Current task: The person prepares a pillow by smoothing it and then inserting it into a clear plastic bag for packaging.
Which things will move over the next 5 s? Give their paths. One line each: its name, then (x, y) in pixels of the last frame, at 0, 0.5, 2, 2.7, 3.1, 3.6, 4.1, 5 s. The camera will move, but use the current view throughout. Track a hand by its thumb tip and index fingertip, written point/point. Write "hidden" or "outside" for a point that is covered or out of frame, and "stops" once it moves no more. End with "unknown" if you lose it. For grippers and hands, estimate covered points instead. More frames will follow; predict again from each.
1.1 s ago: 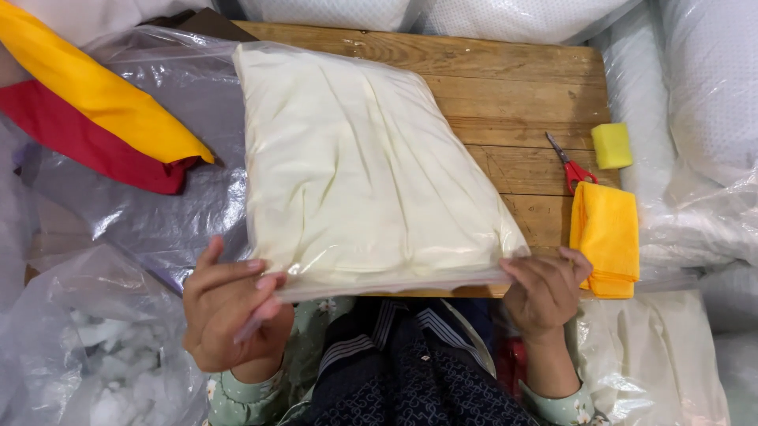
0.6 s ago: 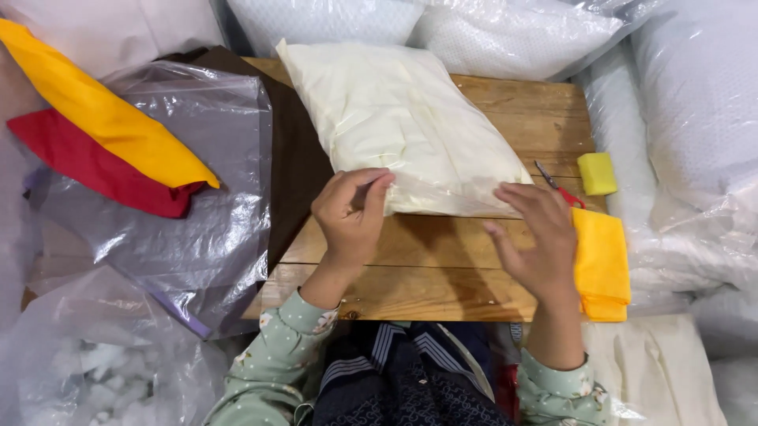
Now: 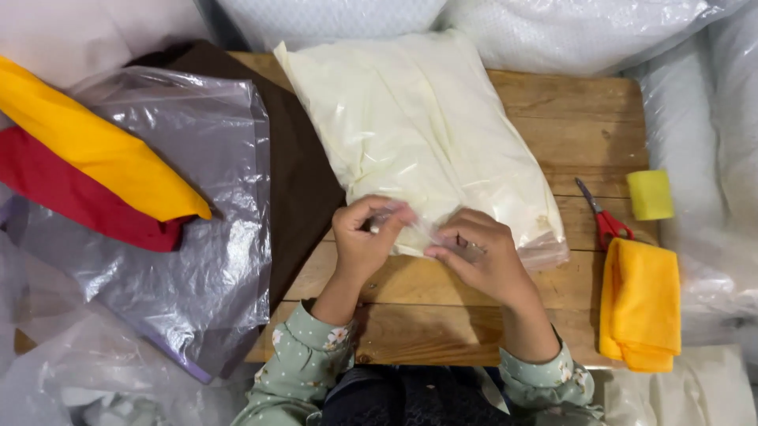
left hand: (416, 219)/(406, 213) (426, 234)/(415, 225) (405, 224)/(404, 220) (436, 248)/(421, 231) (438, 249)/(424, 236) (437, 248)/(422, 237) (433, 239)/(421, 234) (421, 235)/(409, 234)
right hand: (426, 253)/(434, 247) (437, 246)/(438, 246) (438, 249)/(439, 250) (437, 247)/(443, 248) (440, 248)/(443, 253) (438, 249)/(441, 254) (439, 246)/(440, 247) (443, 242)/(445, 243)

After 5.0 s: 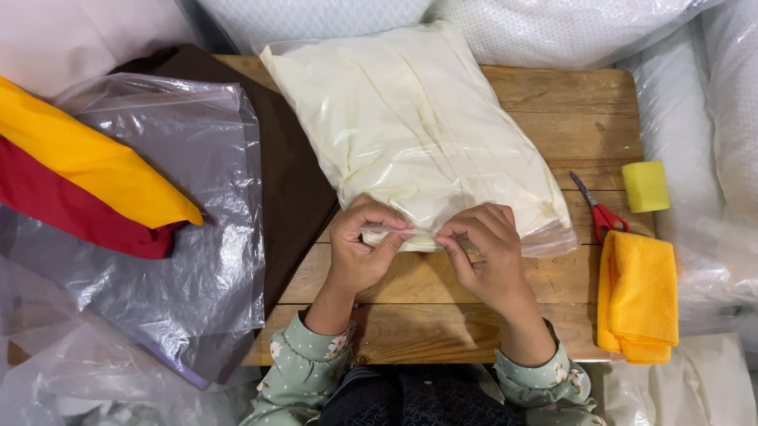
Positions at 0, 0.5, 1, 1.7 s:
left hand: (414, 227)/(402, 227) (418, 235)/(419, 233) (412, 229)/(402, 231) (423, 254)/(406, 251)
right hand: (438, 233)/(439, 234) (440, 238)/(442, 237) (443, 238)/(445, 244) (434, 249)/(436, 243)

